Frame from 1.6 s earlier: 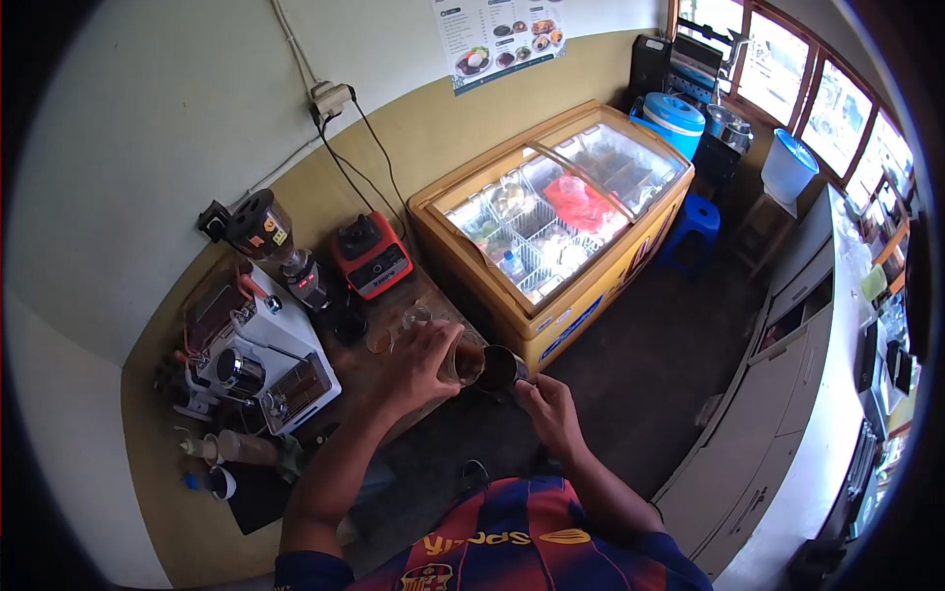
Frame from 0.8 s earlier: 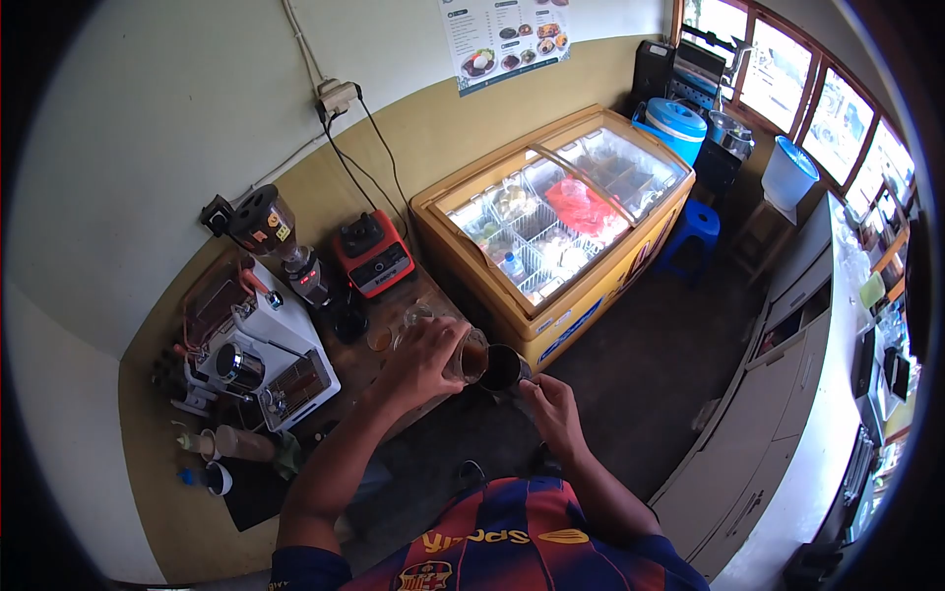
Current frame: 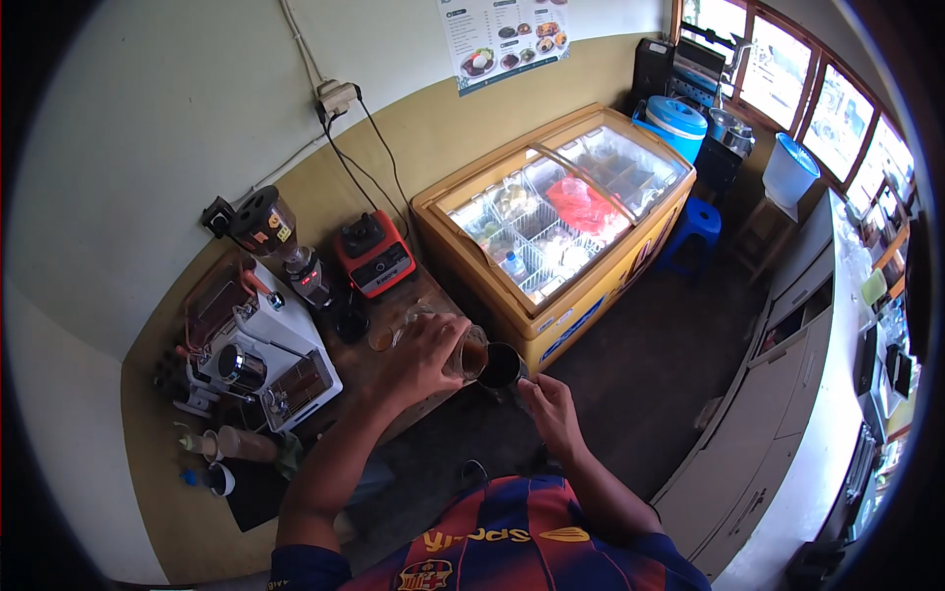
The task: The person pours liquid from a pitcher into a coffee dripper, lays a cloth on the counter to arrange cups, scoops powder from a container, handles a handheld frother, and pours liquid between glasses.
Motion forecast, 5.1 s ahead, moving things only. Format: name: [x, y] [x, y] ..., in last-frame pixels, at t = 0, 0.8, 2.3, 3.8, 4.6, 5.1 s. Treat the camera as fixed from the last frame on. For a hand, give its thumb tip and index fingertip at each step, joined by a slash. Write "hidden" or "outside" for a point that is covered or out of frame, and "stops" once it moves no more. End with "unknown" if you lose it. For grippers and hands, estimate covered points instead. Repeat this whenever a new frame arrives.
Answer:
steel pitcher: [501, 368] [497, 368] [497, 365] [506, 370] [512, 369] [533, 398]
small clear glass: [465, 353] hidden hidden [469, 359] [474, 361] [456, 398]
right hand: [523, 380]/[523, 401] [521, 379]/[522, 401] [520, 376]/[520, 397] [531, 380]/[530, 398] [539, 377]/[538, 397] [560, 401]/[569, 415]

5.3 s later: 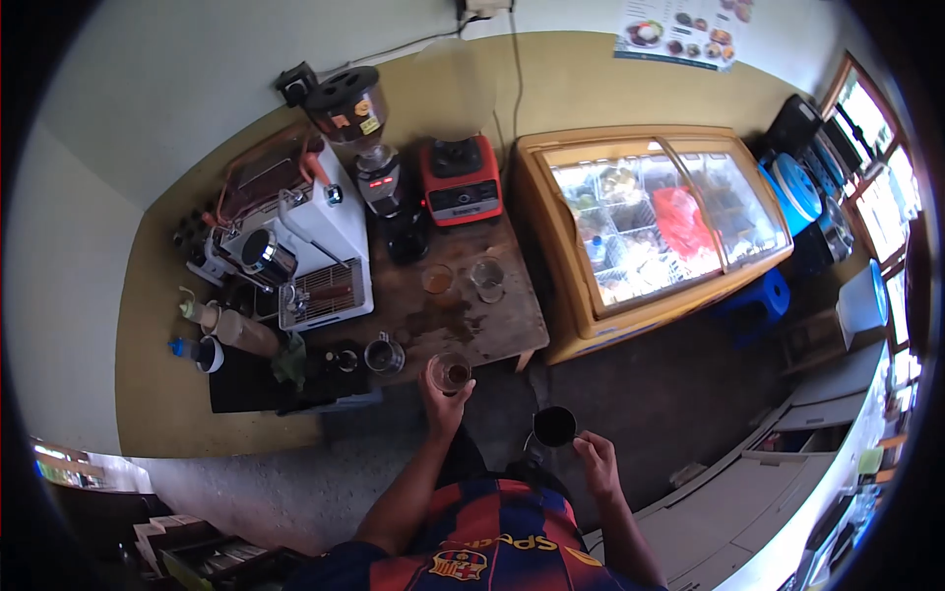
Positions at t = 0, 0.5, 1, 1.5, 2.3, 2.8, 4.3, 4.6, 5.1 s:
steel pitcher: [552, 430] [454, 364] [438, 364] [467, 348] [534, 308] [537, 313] [467, 319] stops
small clear glass: [450, 374] [409, 320] stops
metal coffee dripper: [384, 355] [384, 355] [379, 354] [421, 269] [435, 293] stops
left hand: [475, 382]/[438, 356] [428, 333]/[391, 311] [385, 367]/[366, 330] [425, 288]/[413, 239] [475, 316]/[434, 307] [461, 295]/[439, 294] [448, 321]/[475, 335] [451, 319]/[474, 333] [453, 317]/[476, 328]
right hand: [578, 440]/[581, 456] [472, 380]/[468, 391] [453, 379]/[452, 394] [482, 369]/[476, 384] [558, 320]/[562, 336] [563, 320]/[568, 336] [476, 321]/[482, 340] [467, 313]/[473, 331] [473, 309]/[480, 324]

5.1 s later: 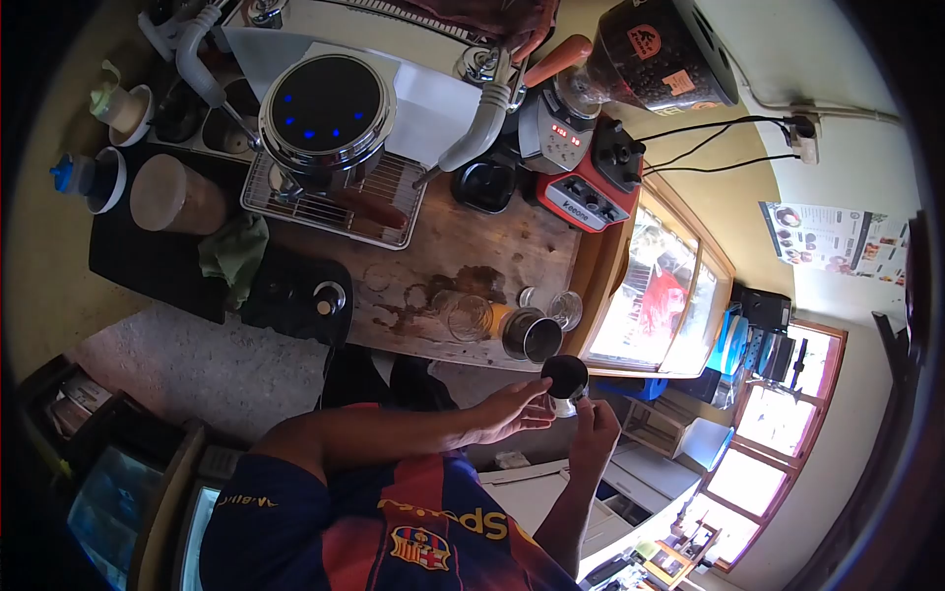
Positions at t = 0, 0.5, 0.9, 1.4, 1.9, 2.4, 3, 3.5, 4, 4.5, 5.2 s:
steel pitcher: [563, 383] [570, 386] [576, 386] [583, 388] [590, 392] [597, 393] [597, 394] [587, 392] [580, 390] [570, 385] [572, 400]
small clear glass: [465, 316] [465, 316] [465, 316] [465, 316] [465, 316] [465, 316] [465, 316] [465, 316] [465, 316] [465, 316] [450, 282]
left hand: [547, 378]/[554, 394] [551, 382]/[561, 396] [557, 384]/[568, 398] [564, 388]/[574, 401] [570, 391]/[580, 402] [578, 393]/[587, 403] [575, 393]/[587, 405] [565, 390]/[577, 403] [557, 390]/[572, 402] [475, 376]/[450, 339] [452, 308]/[440, 254]
right hand: [584, 401]/[579, 415] [591, 401]/[587, 413] [598, 403]/[595, 415] [605, 409]/[603, 417] [612, 412]/[611, 421] [621, 414]/[621, 422] [623, 414]/[618, 429] [613, 411]/[608, 425] [604, 410]/[603, 420] [600, 402]/[589, 419] [601, 421]/[587, 440]

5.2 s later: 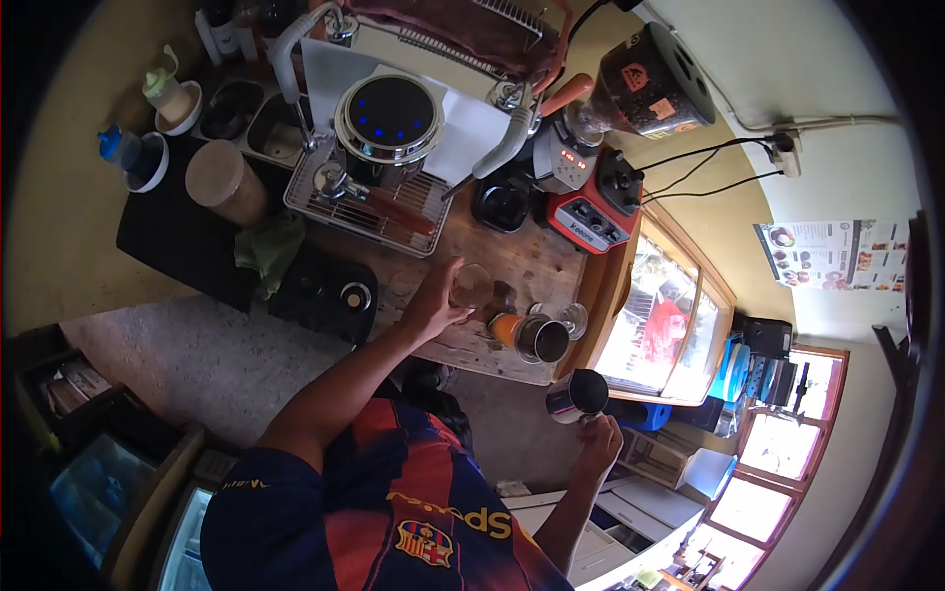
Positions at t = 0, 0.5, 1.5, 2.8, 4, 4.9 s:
steel pitcher: [579, 396] [577, 417] [700, 518] outside outside outside
metal coffee dripper: [542, 338] [542, 338] [642, 465] outside outside outside
glass of orange liquid: [506, 329] [506, 329] [589, 469] outside outside outside
left hand: [470, 311]/[462, 260] [496, 377]/[505, 323] [593, 485]/[622, 455] outside outside outside
right hand: [607, 415]/[593, 434] [597, 428]/[590, 439] [712, 523]/[713, 526] outside outside unknown

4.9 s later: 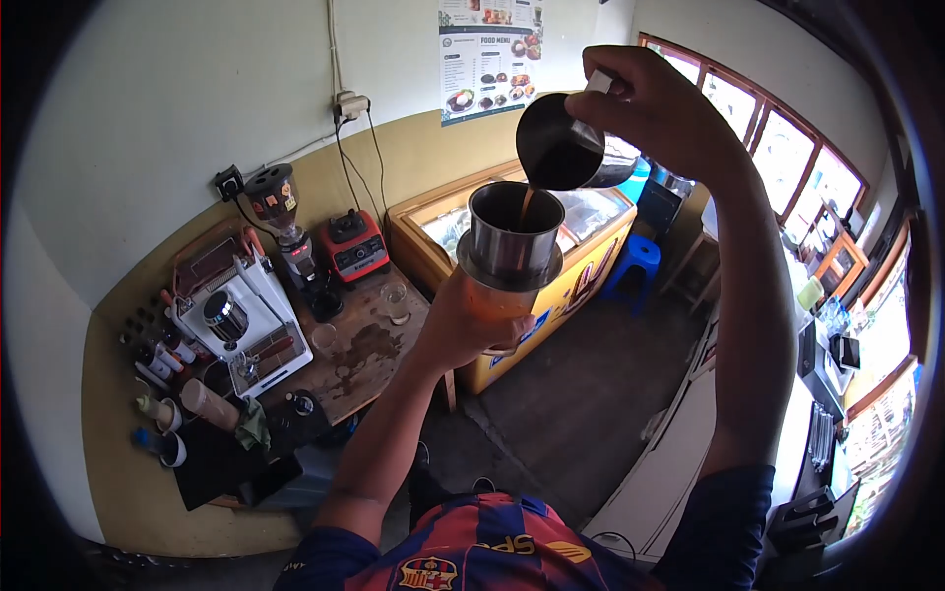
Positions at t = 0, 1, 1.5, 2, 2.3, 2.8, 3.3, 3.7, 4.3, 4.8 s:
steel pitcher: [569, 145] [555, 136] [533, 199] [523, 296] [526, 294] [535, 260] [532, 260] [536, 236] [524, 267] [517, 245]
metal coffee dripper: [512, 235] [510, 230] [492, 289] [480, 372] [489, 380] [487, 352] [491, 327] [492, 330] [488, 334] [500, 353]
glass of orange liquid: [499, 301] [496, 292] [481, 346] hidden hidden hidden hidden hidden hidden hidden
left hand: [529, 323]/[507, 261] [524, 312]/[512, 263] [509, 365]/[501, 312] [503, 423]/[488, 357] [501, 432]/[490, 368] [511, 399]/[500, 356] [510, 383]/[499, 335] [510, 388]/[501, 344] [506, 392]/[495, 344] [517, 414]/[502, 344]
right hand: [565, 104]/[589, 93] [545, 108]/[560, 66] [535, 164]/[566, 145] [535, 290]/[553, 253] [543, 291]/[564, 253] [551, 249]/[565, 207] [546, 241]/[560, 202] [542, 216]/[563, 173] [533, 255]/[555, 222] [519, 226]/[554, 192]

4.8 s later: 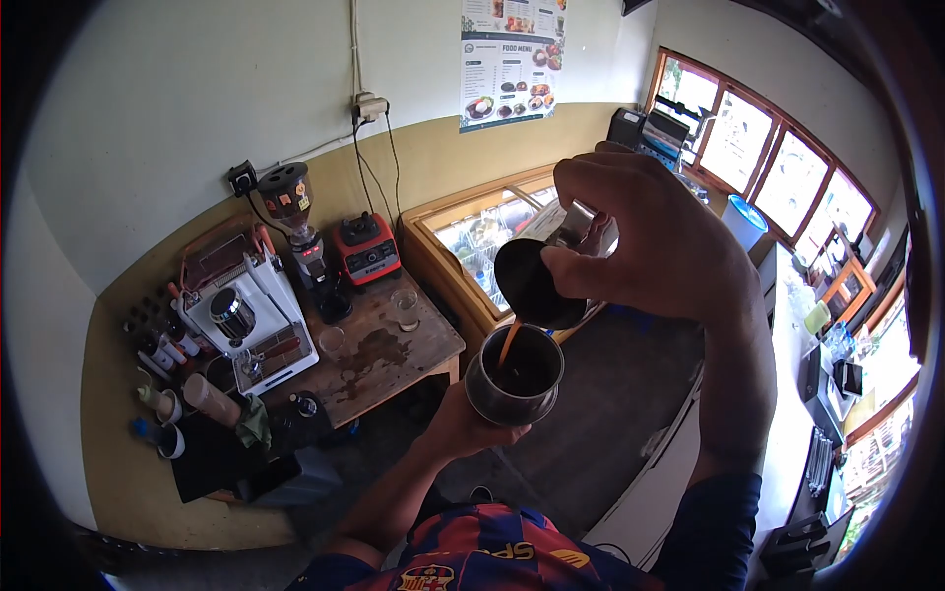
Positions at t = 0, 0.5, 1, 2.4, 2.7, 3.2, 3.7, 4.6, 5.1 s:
steel pitcher: [548, 276] [552, 310] [531, 310] [531, 290] [539, 254] [559, 194] [541, 204] [532, 216] [533, 230]
metal coffee dripper: [515, 374] [502, 374] [487, 383] [495, 366] [496, 332] [506, 308] [501, 318] [493, 325] [496, 340]
left hand: [528, 436]/[517, 365] [518, 429]/[510, 380] [508, 434]/[496, 385] [510, 427]/[498, 365] [511, 399]/[501, 346] [520, 382]/[512, 337] [517, 388]/[506, 334] [513, 395]/[496, 334] [513, 409]/[495, 337]
right hand: [552, 257]/[588, 223] [566, 297]/[587, 259] [536, 294]/[558, 248] [539, 276]/[562, 230] [545, 233]/[570, 188] [568, 167]/[588, 127] [549, 184]/[560, 119] [545, 198]/[556, 139] [550, 209]/[560, 155]

